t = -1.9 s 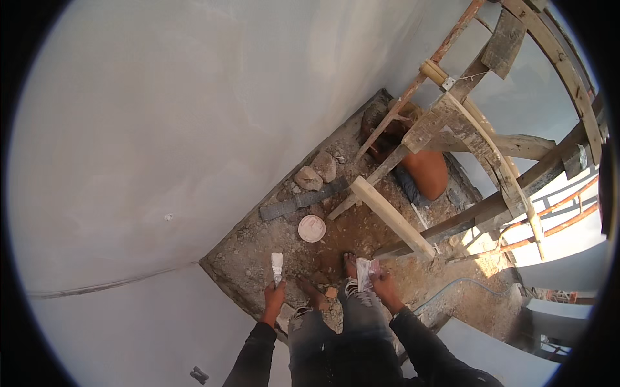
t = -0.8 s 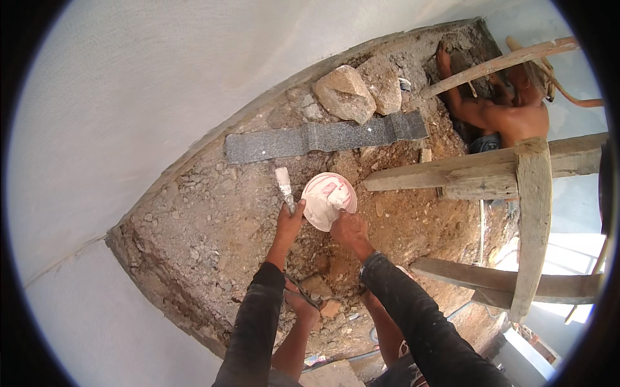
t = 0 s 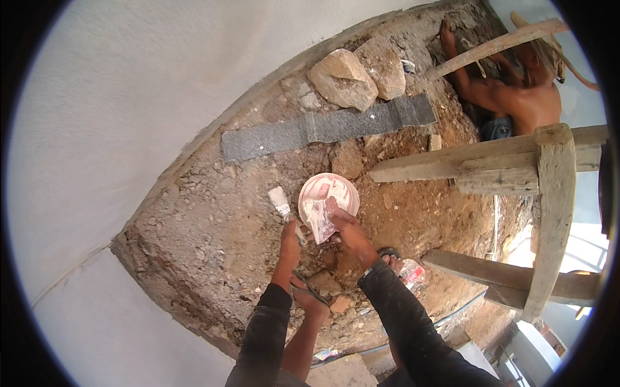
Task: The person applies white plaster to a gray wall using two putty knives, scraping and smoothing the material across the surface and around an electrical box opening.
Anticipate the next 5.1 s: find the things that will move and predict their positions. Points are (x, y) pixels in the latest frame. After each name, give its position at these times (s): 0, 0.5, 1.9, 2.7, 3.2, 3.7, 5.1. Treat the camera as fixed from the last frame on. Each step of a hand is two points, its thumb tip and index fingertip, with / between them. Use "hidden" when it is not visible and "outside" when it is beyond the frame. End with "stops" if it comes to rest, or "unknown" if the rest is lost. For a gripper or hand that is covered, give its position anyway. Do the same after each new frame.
narrow metal putty knife with handle: (284, 208) (263, 297) hidden hidden hidden hidden hidden
wide red plastic scraper: (321, 219) (419, 312) hidden hidden hidden hidden hidden
left hand: (293, 216)/(301, 216) (249, 329)/(272, 323) unknown
right hand: (330, 217)/(325, 211) (427, 329)/(432, 309) unknown

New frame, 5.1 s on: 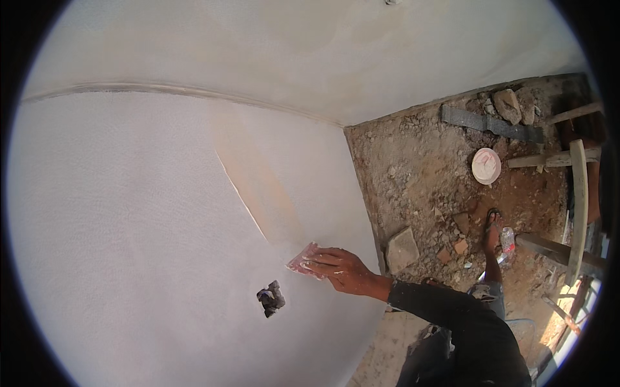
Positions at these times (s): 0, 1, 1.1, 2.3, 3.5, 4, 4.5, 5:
wide red plastic scraper: (307, 261) (327, 244) (329, 226) (277, 180) (321, 237) (275, 195) (356, 305) (353, 252)
right hand: (326, 265)/(308, 259) (339, 246)/(328, 239) (338, 231)/(328, 222) (298, 189)/(280, 176) (330, 233)/(320, 224) (296, 198)/(277, 188) (365, 308)/(359, 304) (361, 258)/(354, 249)

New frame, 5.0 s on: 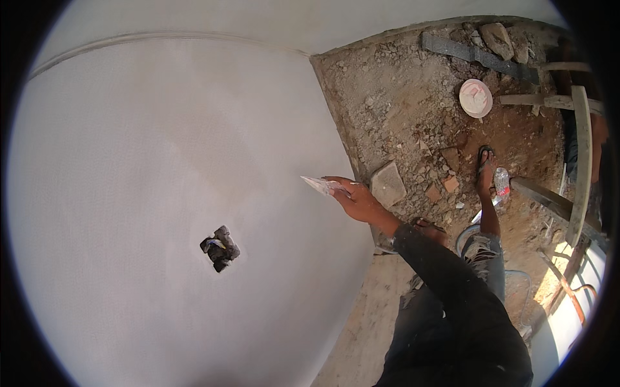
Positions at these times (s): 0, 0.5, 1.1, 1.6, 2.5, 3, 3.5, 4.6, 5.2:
wide red plastic scraper: (324, 186) (301, 288) (307, 264) (271, 350) (309, 214) (327, 348) (283, 195) (306, 302) (333, 349)
right hand: (334, 192)/(325, 182) (313, 300)/(300, 293) (320, 275)/(309, 265) (284, 356)/(266, 352) (320, 225)/(310, 212) (340, 350)/(332, 346) (300, 205)/(290, 190) (326, 306)/(309, 301) (345, 352)/(336, 345)

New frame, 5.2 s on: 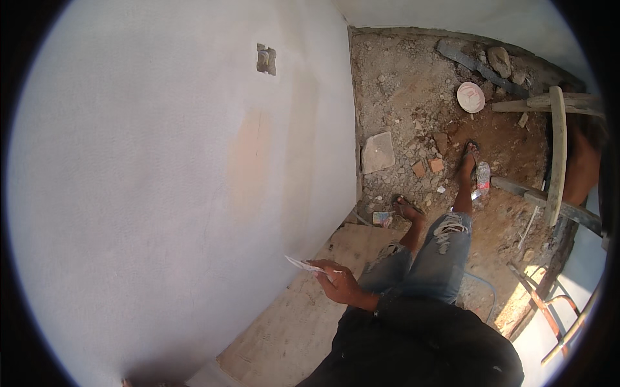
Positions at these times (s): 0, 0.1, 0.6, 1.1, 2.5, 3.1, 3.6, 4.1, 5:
wide red plastic scraper: (306, 265) (327, 232) (283, 84) (278, 71) (272, 152) (285, 174) (273, 207) (320, 104) (224, 327)
right hand: (319, 272)/(311, 259) (332, 241)/(327, 231) (294, 103)/(287, 86) (287, 93)/(278, 75) (284, 162)/(279, 143) (296, 191)/(288, 174) (287, 205)/(282, 189) (319, 108)/(318, 107) (248, 338)/(226, 336)

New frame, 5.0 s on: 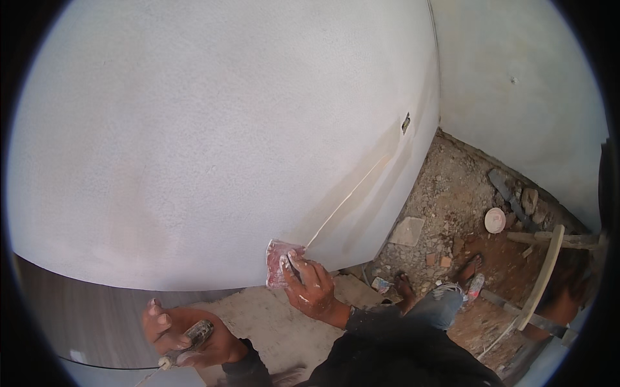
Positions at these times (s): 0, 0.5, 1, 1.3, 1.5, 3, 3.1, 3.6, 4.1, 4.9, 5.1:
narrow metal putty knife with handle: (167, 362) (162, 325) (258, 318) (280, 315) (284, 306) (362, 274) (368, 271) (379, 272) (367, 285) (316, 289) (316, 284)
wide red plastic scraper: (284, 263) (400, 187) (340, 220) (291, 292) (323, 246) (393, 280) (384, 294) (404, 283) (443, 214) (408, 154) (370, 217)
left hand: (180, 358)/(181, 335) (181, 323)/(180, 307) (265, 321)/(270, 322) (287, 318)/(290, 320) (293, 310)/(296, 312) (355, 288)/(362, 283) (360, 286)/(368, 276) (370, 290)/(380, 280) (353, 300)/(370, 294) (313, 299)/(326, 296) (311, 295)/(326, 292)
right hand: (293, 284)/(284, 269) (401, 197)/(399, 189) (343, 240)/(343, 224) (316, 300)/(305, 288) (334, 263)/(327, 247) (405, 288)/(397, 279) (406, 306)/(394, 298) (426, 297)/(410, 289) (449, 229)/(442, 219) (410, 161)/(411, 152) (374, 232)/(372, 219)

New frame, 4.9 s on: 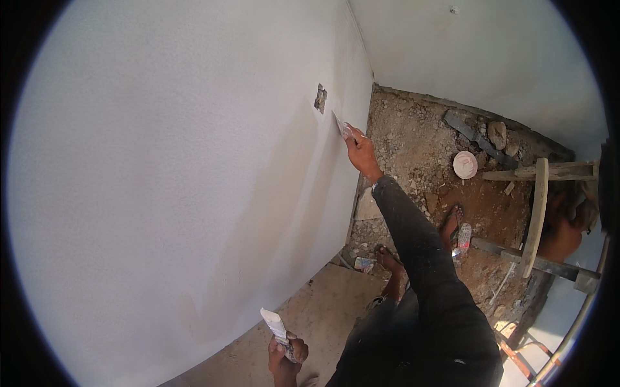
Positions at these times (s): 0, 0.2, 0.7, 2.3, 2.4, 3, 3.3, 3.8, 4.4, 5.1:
narrow metal putty knife with handle: (278, 331) (275, 327) (269, 320) (229, 357) (227, 359) outside outside outside outside outside
wide red plastic scraper: (343, 128) (316, 222) (370, 123) (291, 272) (306, 241) (237, 347) (253, 268) (210, 293) (265, 330) (309, 260)
left hand: (278, 343)/(293, 334) (273, 342)/(290, 332) (272, 338)/(288, 327) (239, 370)/(256, 359) (239, 371)/(256, 360) outside outside outside outside outside
right hand: (348, 136)/(347, 125) (327, 237)/(319, 224) (369, 133)/(369, 124) (305, 280)/(298, 267) (315, 252)/(310, 237) (259, 351)/(239, 341) (266, 305)/(250, 287) (229, 307)/(211, 291) (285, 325)/(264, 321) (311, 275)/(303, 262)

